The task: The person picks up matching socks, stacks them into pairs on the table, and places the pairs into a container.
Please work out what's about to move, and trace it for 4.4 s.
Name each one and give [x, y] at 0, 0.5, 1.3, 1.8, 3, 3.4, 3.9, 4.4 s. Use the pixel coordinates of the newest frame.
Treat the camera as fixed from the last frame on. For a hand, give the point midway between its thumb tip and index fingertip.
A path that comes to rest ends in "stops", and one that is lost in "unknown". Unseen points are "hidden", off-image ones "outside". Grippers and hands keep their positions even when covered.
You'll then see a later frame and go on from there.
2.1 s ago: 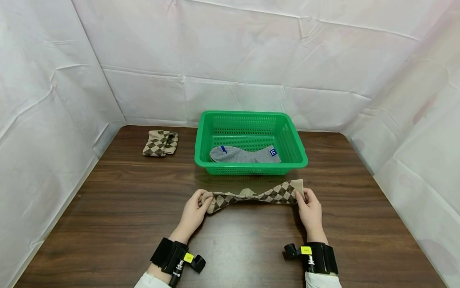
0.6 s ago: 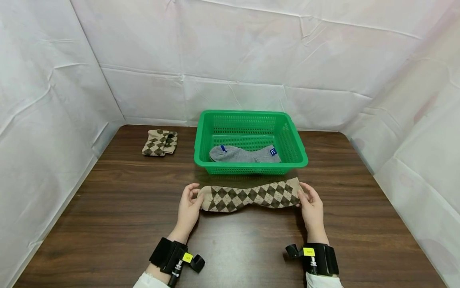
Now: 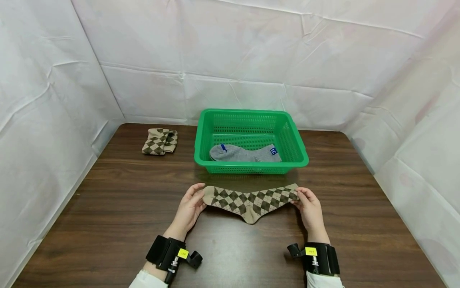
beige and brown argyle sock: [251, 204] [252, 204] [252, 203] [252, 202] [250, 202] [250, 200] [248, 198] [248, 194]
left hand: [203, 189] [208, 195] [205, 197] [206, 195] [213, 202] [210, 200] stops
right hand: [297, 190] [294, 194] [292, 198] [293, 197] [284, 199] [285, 201] [283, 199] [282, 197]

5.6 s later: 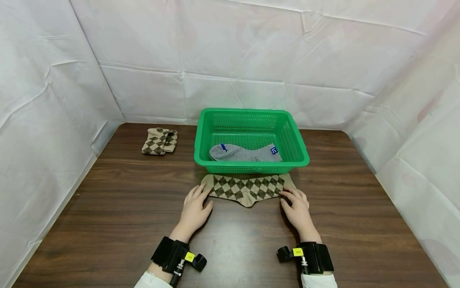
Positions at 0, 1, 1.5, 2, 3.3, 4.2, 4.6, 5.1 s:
beige and brown argyle sock: [160, 141] [160, 141] [160, 141] [160, 141] [161, 140] [159, 145] [159, 148] [157, 151]
left hand: [210, 195] [208, 192] [204, 196] [193, 192] [165, 153] [167, 159] [166, 162] [166, 166]
right hand: [281, 197] [286, 193] [291, 198] [287, 199] stops

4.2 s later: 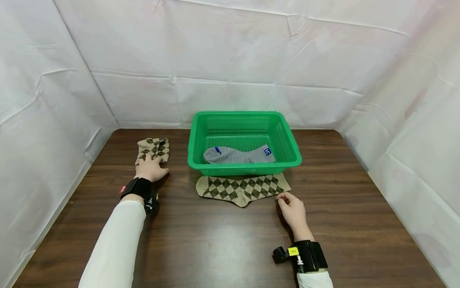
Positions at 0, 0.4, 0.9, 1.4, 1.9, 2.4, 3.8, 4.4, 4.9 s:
beige and brown argyle sock: [153, 150] [152, 152] [151, 156] [158, 169] [161, 178] [169, 198] [211, 230] [223, 233] [231, 231]
left hand: [161, 163] [161, 166] [160, 171] [164, 187] [162, 197] [157, 218] [196, 248] [211, 244] [221, 242]

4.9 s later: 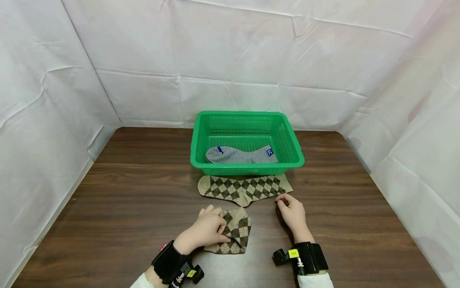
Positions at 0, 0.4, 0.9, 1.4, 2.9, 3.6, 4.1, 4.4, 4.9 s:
beige and brown argyle sock: [232, 230] [240, 229] [244, 227] [242, 226] [243, 219] [243, 212] [244, 220] [245, 217] [247, 216]
left hand: [222, 241] [231, 239] [237, 221] [225, 211] [214, 213] [211, 211] [206, 214] [210, 213] [209, 211]
right hand: [278, 202] [271, 203] [269, 203] [260, 211] [258, 226] [272, 216] [270, 220] [274, 213] [280, 211]

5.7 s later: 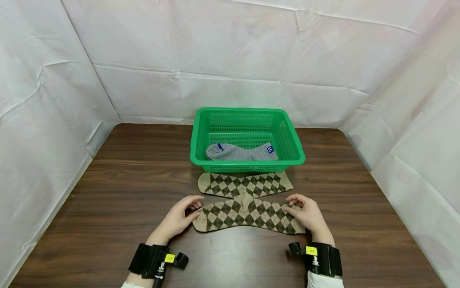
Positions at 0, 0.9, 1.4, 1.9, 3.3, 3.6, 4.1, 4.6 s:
beige and brown argyle sock: [248, 213] [248, 214] [247, 210] [246, 212] [246, 207] [247, 206] [249, 205] [249, 196]
left hand: [201, 207] [194, 208] [203, 224] [208, 232] [205, 216] [202, 214] [201, 210] [198, 204]
right hand: [285, 207] [281, 210] [271, 223] [276, 218] [284, 208] [292, 204] [293, 198] [299, 192]

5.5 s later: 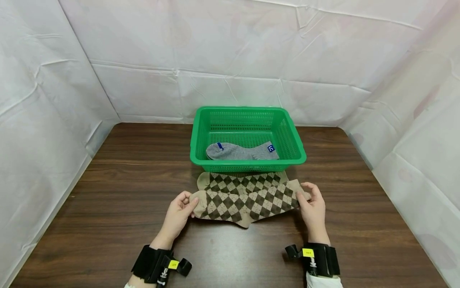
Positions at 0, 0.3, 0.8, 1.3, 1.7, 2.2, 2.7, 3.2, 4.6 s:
beige and brown argyle sock: [248, 207] [246, 212] [247, 216] [247, 217] stops
left hand: [195, 202] [197, 200] [202, 212] [200, 209] [201, 206] [201, 206] [200, 205] [196, 207] [208, 216]
right hand: [299, 190] [295, 196] [296, 201] [294, 206] [293, 205] [290, 206] [291, 205] [295, 204] [288, 208]

